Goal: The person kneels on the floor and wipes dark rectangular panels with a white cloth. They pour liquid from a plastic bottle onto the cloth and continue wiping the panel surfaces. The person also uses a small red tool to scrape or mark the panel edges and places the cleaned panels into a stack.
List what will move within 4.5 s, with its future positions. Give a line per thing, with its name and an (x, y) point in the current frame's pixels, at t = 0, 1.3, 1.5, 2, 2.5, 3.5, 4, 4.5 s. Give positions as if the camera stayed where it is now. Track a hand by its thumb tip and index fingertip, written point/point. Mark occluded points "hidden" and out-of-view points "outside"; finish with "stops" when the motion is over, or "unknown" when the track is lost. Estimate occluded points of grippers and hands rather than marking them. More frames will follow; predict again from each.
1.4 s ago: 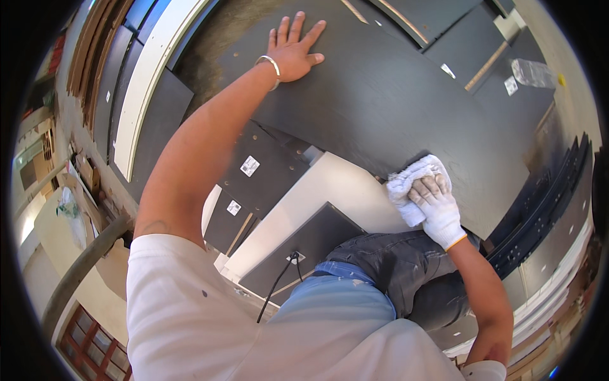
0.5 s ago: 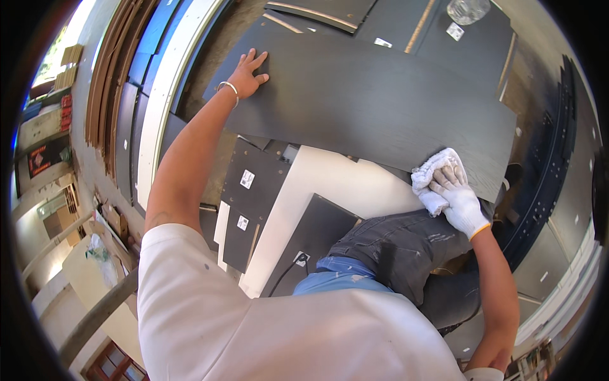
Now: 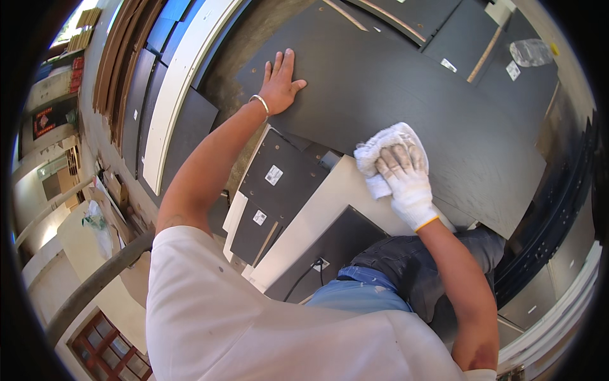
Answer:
white cloth: (388, 155) (519, 260) (509, 271) (488, 233) (432, 178) (431, 348) (379, 333) (384, 334)
dark rectangular panel: (400, 112) (425, 121) (432, 121) (492, 123) (478, 133) (486, 332) (443, 352) (435, 361)
left hand: (304, 80)/(290, 49) (326, 132)/(346, 106) (327, 130)/(348, 103) (420, 140)/(408, 118) (417, 204)/(404, 184) (510, 305)/(506, 297) (453, 325)/(464, 320) (416, 324)/(430, 323)
right hand: (390, 182)/(381, 161) (525, 276)/(528, 262) (517, 289)/(519, 270) (507, 247)/(505, 219) (448, 176)/(442, 169) (427, 356)/(433, 352) (372, 341)/(380, 336) (378, 342)/(383, 338)

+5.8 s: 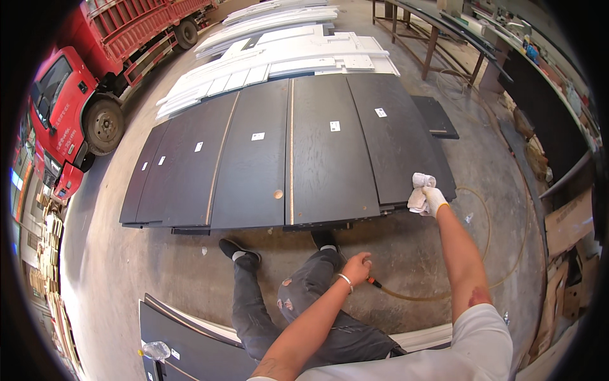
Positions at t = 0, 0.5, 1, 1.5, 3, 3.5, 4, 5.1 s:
white cloth: (421, 192) (421, 190) (422, 185) (341, 230) (253, 289) (236, 274) (228, 266) (260, 255)
dark rectangular panel: (392, 136) (393, 134) (379, 146) stops
left hand: (368, 262)/(369, 255) (362, 261)/(362, 254) (251, 324)/(250, 316) (255, 361)/(253, 357) (268, 380)/(253, 377) (276, 375)/(261, 373) (274, 372)/(260, 371) (163, 346)/(153, 355)
right hand: (420, 188)/(419, 190) (422, 185)/(420, 186) (424, 177)/(417, 178) (352, 218)/(336, 217) (250, 291)/(257, 286) (234, 271)/(232, 265) (226, 260)/(220, 254) (260, 247)/(258, 238)

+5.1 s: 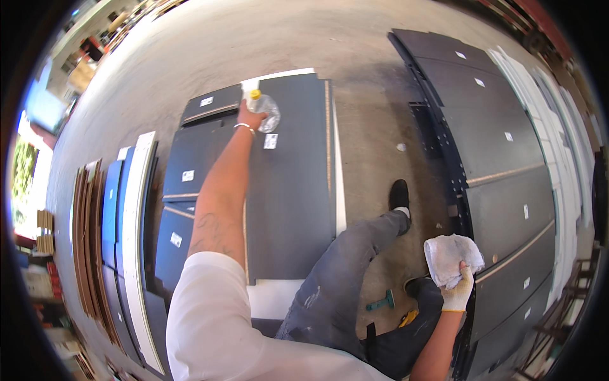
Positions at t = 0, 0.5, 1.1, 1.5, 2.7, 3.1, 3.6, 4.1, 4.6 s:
white cloth: (452, 258) (455, 260) (476, 278) (475, 271) (494, 306) (494, 294) stops
clear plastic bottle with yellow cap: (264, 111) (360, 145) (412, 254) (417, 259) (419, 261) (419, 261) (419, 261) (419, 261) hidden
yellow air blow gun with hose: (408, 318) (408, 318) (408, 318) (408, 318) (408, 318) (404, 316) (412, 326) (467, 350) (368, 246)
left hand: (267, 115)/(244, 101) (356, 150)/(346, 138) (406, 257)/(409, 246) (414, 263)/(414, 249) (374, 300)/(384, 290) (373, 292)/(381, 287) (273, 268)/(273, 251) (278, 273)/(259, 256) (296, 277)/(277, 260)
right hand: (464, 262)/(463, 248) (468, 265)/(470, 251) (480, 288)/(481, 275) (483, 279)/(483, 266) (493, 318)/(494, 307) (394, 325)/(408, 328) (400, 335)/(414, 332) (450, 362)/(461, 344) (373, 265)/(386, 260)

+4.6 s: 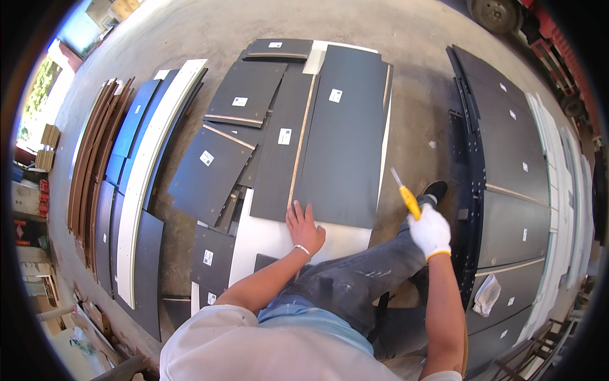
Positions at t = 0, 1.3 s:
long dark rectangular panel: (343, 133) (358, 135)
left hand: (317, 227)/(305, 204) (358, 240)/(351, 228)

